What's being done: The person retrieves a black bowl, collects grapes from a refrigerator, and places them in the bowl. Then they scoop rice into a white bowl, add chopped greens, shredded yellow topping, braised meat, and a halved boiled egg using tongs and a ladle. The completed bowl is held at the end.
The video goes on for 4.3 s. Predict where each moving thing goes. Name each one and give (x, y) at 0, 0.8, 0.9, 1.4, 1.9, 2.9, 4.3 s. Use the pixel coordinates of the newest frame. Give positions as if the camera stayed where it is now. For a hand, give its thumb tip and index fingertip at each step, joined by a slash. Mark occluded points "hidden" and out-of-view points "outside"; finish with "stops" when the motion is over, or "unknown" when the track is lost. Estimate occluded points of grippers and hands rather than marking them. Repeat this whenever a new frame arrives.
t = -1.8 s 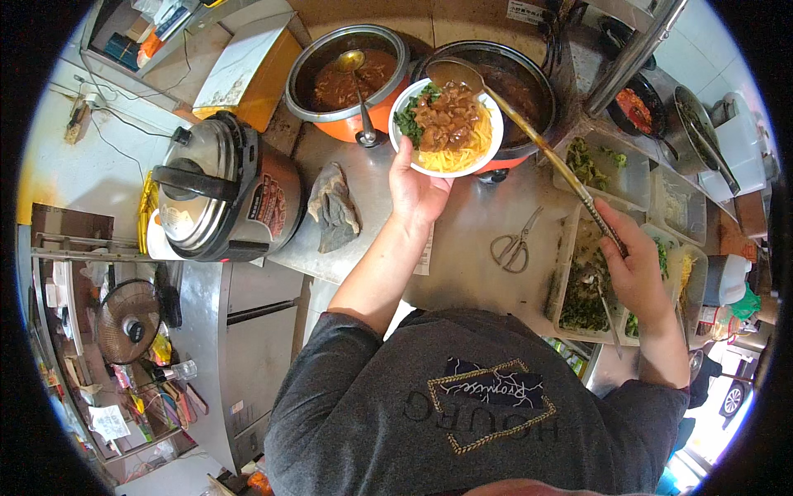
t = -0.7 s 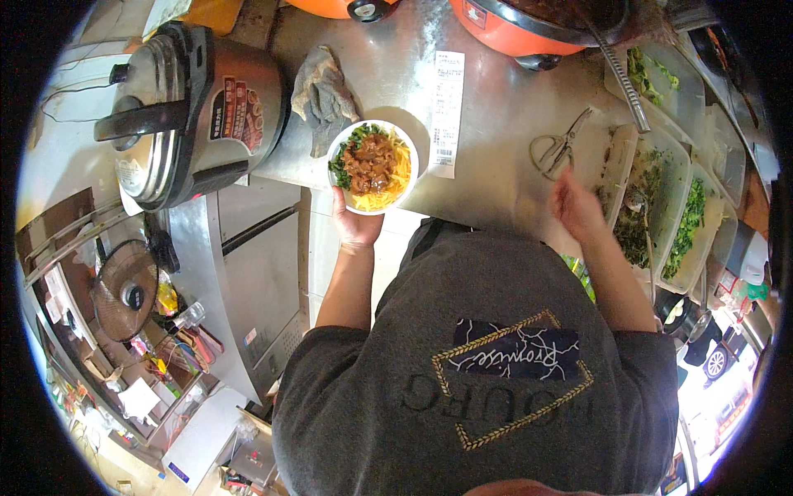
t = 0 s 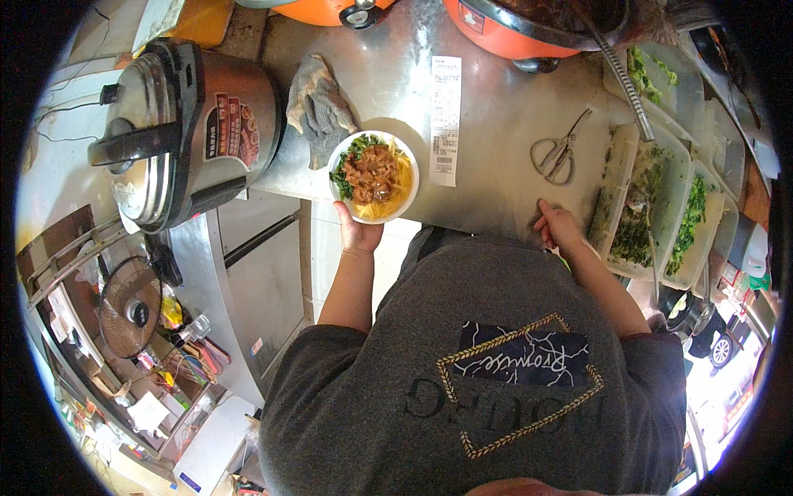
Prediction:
white bowl of food: (373, 176) (373, 176) (374, 176) (385, 179) (544, 243) (644, 335) (658, 338)
black frying pan of meatballs: hidden hidden hidden hidden (642, 371) (631, 349) (658, 324)
black bowl of fried eggs: hidden hidden hidden hidden (604, 412) (604, 412) (592, 397)
left hand: (330, 201)/(356, 176) (331, 201)/(356, 176) (331, 200)/(355, 176) (335, 194)/(365, 172) (529, 250)/(533, 214) (665, 339)/(653, 314) (676, 350)/(667, 321)
right hand: (541, 200)/(540, 229) (540, 199)/(538, 229) (541, 199)/(538, 229) (533, 222)/(528, 234) (610, 322)/(608, 318) (590, 346)/(588, 343) (578, 409)/(572, 404)

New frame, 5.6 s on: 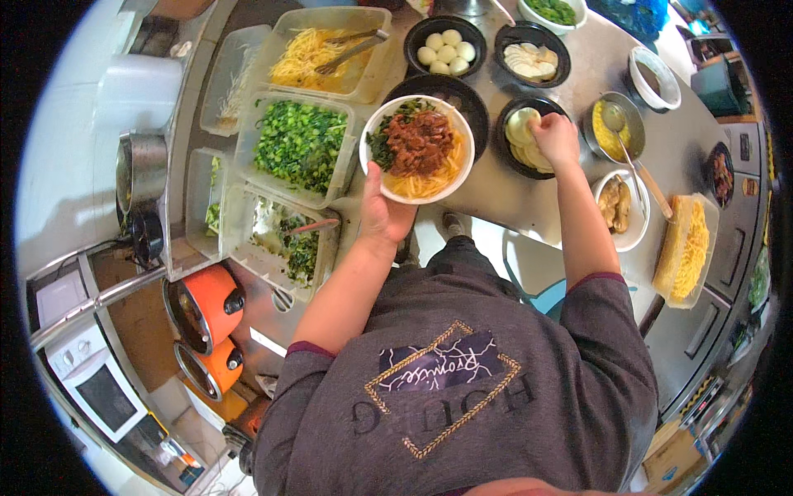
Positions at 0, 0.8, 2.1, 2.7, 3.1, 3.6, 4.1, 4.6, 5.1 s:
white bowl of food: (416, 149) (397, 162) (307, 301) (316, 254) (353, 223) (337, 233) (343, 204) (334, 236) (297, 338)
round fried egg: (524, 126) (414, 166) (315, 305) (320, 260) (358, 228) (347, 229) (364, 189) (366, 203) (320, 308)
peeled boiled egg: hidden (435, 60) (282, 286) (288, 228) (329, 188) (313, 202) (320, 173) (307, 205) (273, 322)
small metal ladle: (626, 151) (626, 151) (626, 151) (624, 147) (642, 171) (465, 152) (425, 138) (477, 131) hidden
meatball: hidden hidden hidden hidden hidden hidden (374, 134) (325, 262) (305, 356)
left hand: (369, 161)/(400, 144) (349, 181)/(380, 160) (277, 339)/(295, 300) (273, 293)/(301, 249) (294, 259)/(333, 214) (290, 265)/(321, 228) (301, 238)/(327, 203) (296, 267)/(327, 229) (286, 371)/(298, 335)
right hand: (530, 123)/(544, 127) (437, 72)/(443, 62) (377, 115)/(372, 107) (631, 181)/(636, 175) (653, 190)/(653, 168) (512, 165)/(499, 154) (518, 169)/(491, 153) (517, 146)/(498, 125) (405, 185)/(393, 170)

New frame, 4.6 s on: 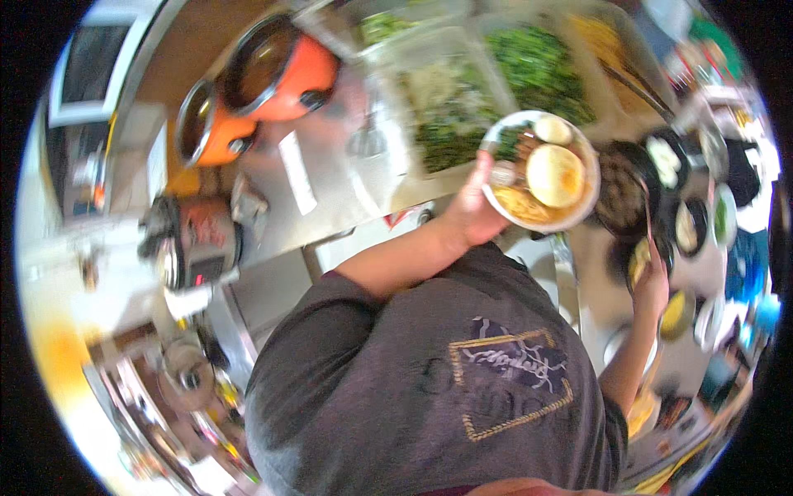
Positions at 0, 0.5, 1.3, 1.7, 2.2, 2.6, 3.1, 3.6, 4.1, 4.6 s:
white bowl of food: (539, 171) (365, 192) (301, 229) (301, 229) (301, 229) (300, 230) (305, 221) (509, 207) (574, 214) (568, 202)
round fried egg: (555, 175) (379, 193) (305, 229) (305, 229) (305, 229) (305, 230) (312, 223) (512, 219) (580, 226) (573, 213)
peeled boiled egg: (553, 130) (361, 156) (290, 213) (290, 213) (289, 213) (289, 214) (296, 199) (524, 170) (596, 189) (588, 177)
meatball: (503, 175) (346, 214) (289, 249) (289, 249) (289, 249) (289, 249) (289, 243) (463, 207) (545, 204) (539, 193)
left hand: (479, 149)/(531, 158) (313, 208)/(356, 188) (274, 248)/(292, 230) unknown
right hand: (650, 262)/(653, 239) (599, 203)/(602, 186) (412, 168)/(425, 191) (410, 169)/(422, 192) (408, 169)/(420, 192) (408, 169)/(421, 192) (445, 201)/(444, 206) (632, 272)/(641, 250) (642, 263)/(637, 250) (646, 271)/(640, 255)

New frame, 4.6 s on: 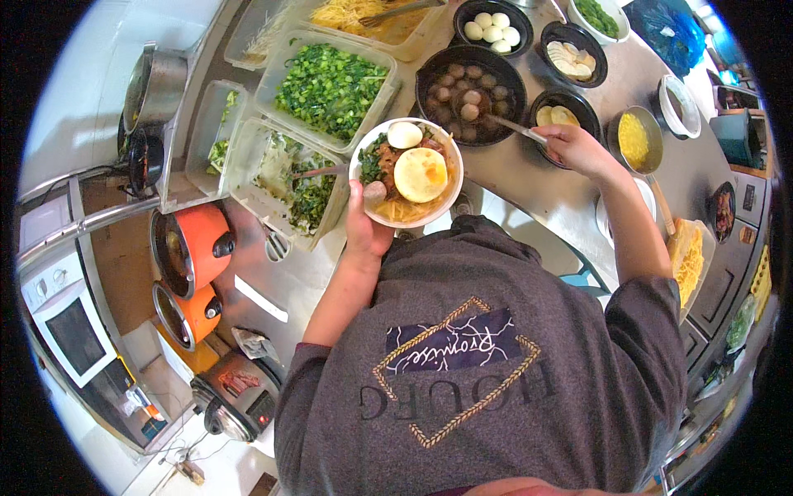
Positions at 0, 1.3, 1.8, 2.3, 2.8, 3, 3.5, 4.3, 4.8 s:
white bowl of food: (406, 172) (367, 205) (355, 195) (398, 174) (452, 187) (454, 174) (464, 150) (295, 219) (293, 332)
round fried egg: (420, 175) (377, 208) (367, 201) (406, 186) (461, 199) (465, 183) (495, 154) (302, 214) (290, 329)
peeled boiled egg: (404, 135) (353, 171) (335, 160) (398, 119) (467, 129) (470, 118) (485, 93) (274, 183) (267, 326)
small metal ladle: (506, 123) (482, 121) stops
meatball: (374, 192) (339, 243) (323, 234) (340, 194) (382, 195) (390, 184) (410, 164) (282, 258) (302, 362)
meatball: (470, 112) (328, 224) (313, 213) (341, 168) (394, 164) (400, 153) (412, 136) (269, 243) (289, 359)
meatball: (472, 97) (336, 205) (317, 193) (359, 146) (422, 149) (428, 136) (436, 117) (264, 220) (280, 350)
metal tongs: (399, 11) (392, 8) (426, 10) (665, 255) (637, 247) (645, 268) (506, 223) (324, 31) (337, 93)
braised chicken leg: hidden hidden hidden (643, 240) (635, 240) (637, 239) (469, 120) (283, 220) (283, 344)
left hand: (349, 178)/(381, 160) (304, 231)/(337, 195) (290, 221)/(328, 183) (313, 162)/(371, 138) (362, 151)/(433, 144) (368, 146)/(433, 138) (379, 131)/(447, 124) (250, 256)/(283, 215) (283, 369)/(288, 335)
right hand: (549, 144)/(532, 135) (407, 8)/outside (454, 41)/(459, 7) (658, 305)/(675, 287) (631, 297)/(644, 278) (632, 322)/(647, 302) (566, 303)/(567, 268) (361, 47)/(345, 3) (111, 45)/(122, 31)

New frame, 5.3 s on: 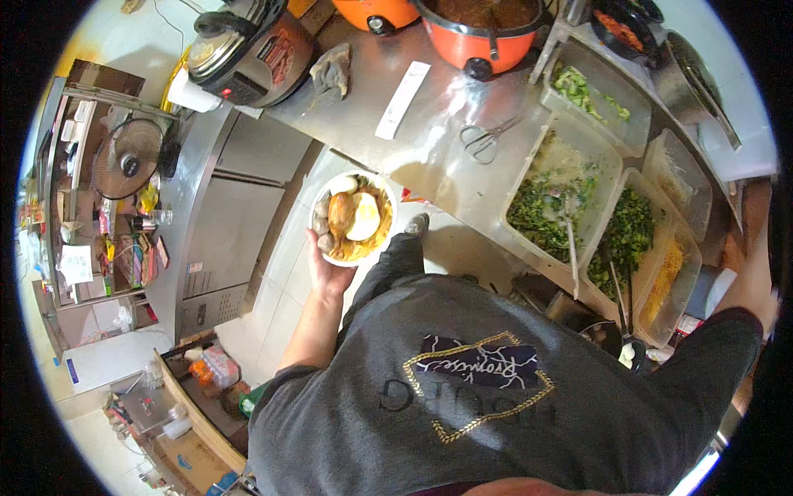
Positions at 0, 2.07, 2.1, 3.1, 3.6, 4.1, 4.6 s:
white bowl of food: (352, 218) (358, 131) (358, 131) (364, 129) (370, 133) (336, 144) (232, 263)
round fried egg: (362, 216) (360, 139) (360, 139) hidden hidden (339, 144) (232, 259)
peeled boiled egg: (343, 186) hidden hidden (377, 117) (384, 115) (341, 121) (223, 248)
braised chicken leg: (339, 215) (357, 122) (357, 122) (357, 122) (366, 123) (326, 141) (224, 265)
clear plastic lid: hidden (359, 129) (359, 129) (364, 127) (371, 132) (336, 144) (232, 263)
white paper receipt: (403, 100) (403, 100) (403, 100) (403, 100) (403, 100) (440, 116) (296, 182)
left hand: (306, 228)/(340, 211) (344, 127)/(353, 108) (344, 128)/(353, 109) (349, 130)/(355, 109) (354, 130)/(345, 119) (316, 150)/(337, 146) (224, 277)/(233, 262)
right hand: (738, 135)/(742, 133) (366, 112)/(376, 95) (366, 113)/(376, 96) (337, 144)/(336, 123) (356, 141)/(360, 120) (441, 123)/(443, 106) (293, 168)/(280, 160)

